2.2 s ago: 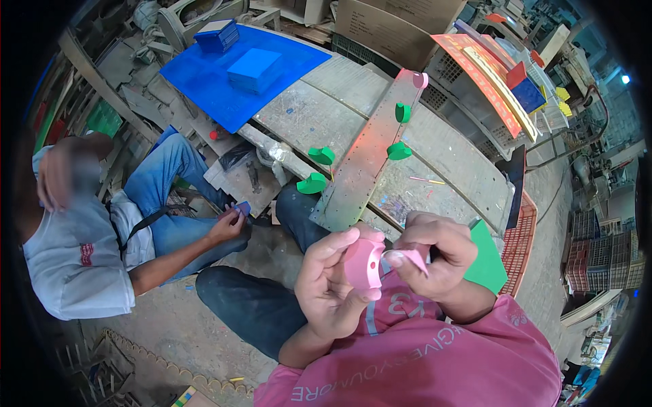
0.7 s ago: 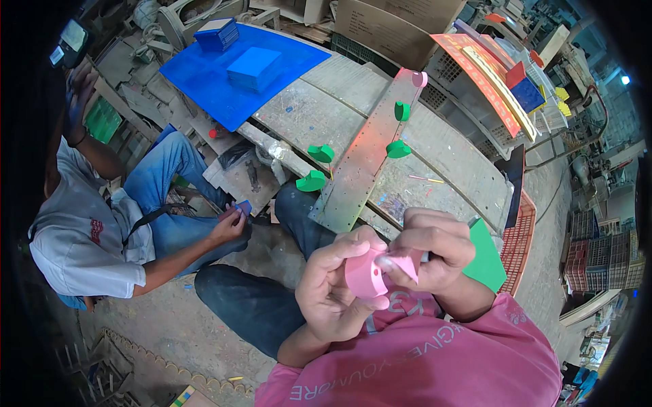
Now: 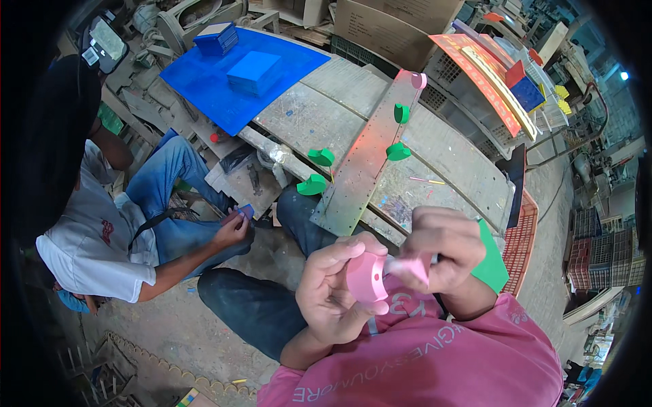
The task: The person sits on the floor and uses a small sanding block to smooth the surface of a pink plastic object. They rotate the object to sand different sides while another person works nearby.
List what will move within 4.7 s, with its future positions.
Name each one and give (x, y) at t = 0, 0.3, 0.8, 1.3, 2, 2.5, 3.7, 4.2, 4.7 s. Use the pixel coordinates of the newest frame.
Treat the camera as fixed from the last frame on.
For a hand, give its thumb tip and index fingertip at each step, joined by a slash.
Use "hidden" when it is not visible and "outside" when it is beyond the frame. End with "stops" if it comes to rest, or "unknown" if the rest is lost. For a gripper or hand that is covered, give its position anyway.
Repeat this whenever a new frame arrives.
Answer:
folded pink sandpaper: (411, 268) (429, 258) (427, 247) (451, 218) (401, 268) (405, 282) (432, 277) (409, 264) (396, 276)
left hand: (392, 306)/(354, 243) (387, 305)/(347, 237) (388, 303)/(345, 231) (373, 298)/(347, 221) (380, 318)/(341, 235) (386, 311)/(349, 243) (386, 314)/(351, 246) (372, 317)/(340, 238) (377, 323)/(338, 248)
right hand: (383, 259)/(406, 243) (395, 254)/(419, 238) (386, 267)/(414, 231) (414, 244)/(431, 214) (377, 267)/(404, 255) (386, 277)/(410, 259) (399, 280)/(427, 253) (389, 277)/(411, 236) (390, 284)/(400, 268)

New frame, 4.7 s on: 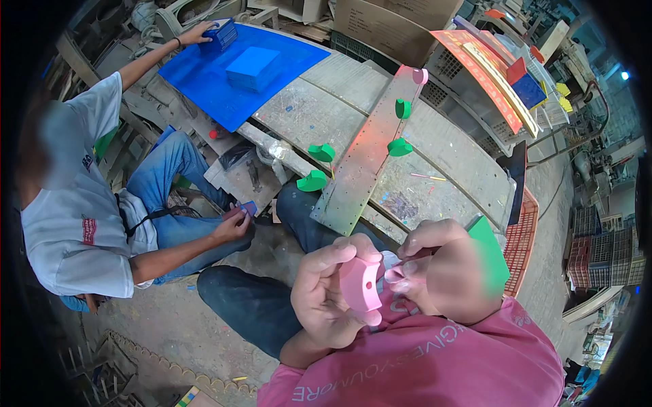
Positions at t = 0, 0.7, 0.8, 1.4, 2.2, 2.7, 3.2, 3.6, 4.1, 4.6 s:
pink curved toy piece with a hole: (361, 284) (365, 286) (365, 287) (366, 285) (364, 283) (364, 280) (363, 275) (372, 264) (366, 264) (375, 257)
folded pink sandpaper: (399, 274) (394, 273) (394, 273) (395, 271) (392, 271) (425, 234) (447, 225) (461, 211) (421, 260) (419, 269)
left hand: (381, 322)/(340, 245) (397, 324)/(349, 248) (397, 324)/(349, 248) (395, 314)/(352, 251) (393, 314)/(355, 248) (389, 313)/(342, 239) (386, 309)/(338, 229) (374, 294)/(349, 216) (387, 290)/(326, 221) (369, 288)/(364, 204)
right hand: (393, 283)/(404, 266) (393, 279)/(396, 267) (393, 279)/(396, 268) (394, 279)/(396, 267) (393, 276)/(396, 263) (387, 284)/(429, 207) (401, 278)/(432, 205) (427, 249)/(453, 186) (388, 311)/(399, 258) (396, 271)/(409, 251)

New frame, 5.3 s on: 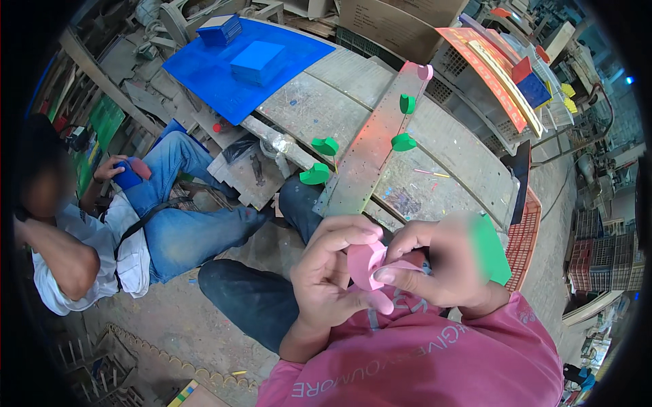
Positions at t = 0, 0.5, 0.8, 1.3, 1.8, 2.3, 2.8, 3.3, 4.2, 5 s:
pink curved toy piece with a hole: (366, 265) (352, 276) (354, 275) (356, 276) (358, 268) (357, 272) (356, 275) (358, 275) (359, 274) (359, 270)
folded pink sandpaper: (401, 265) (391, 258) (393, 257) (392, 261) (404, 259) (397, 268) (411, 252) (414, 228) (417, 254) (416, 256)
left hand: (394, 313)/(372, 234) (395, 312)/(361, 243) (398, 307)/(364, 243) (400, 308)/(366, 245) (391, 315)/(364, 238) (393, 316)/(363, 240) (393, 317)/(359, 241) (384, 326)/(363, 239) (381, 324)/(357, 237) (392, 304)/(356, 243)
right hand: (382, 277)/(393, 266) (368, 265)/(380, 254) (368, 262)/(380, 255) (372, 269)/(380, 259) (376, 264)/(388, 253) (373, 265)/(390, 250) (377, 254)/(396, 237) (372, 272)/(401, 219) (385, 263)/(406, 239) (385, 267)/(408, 245)

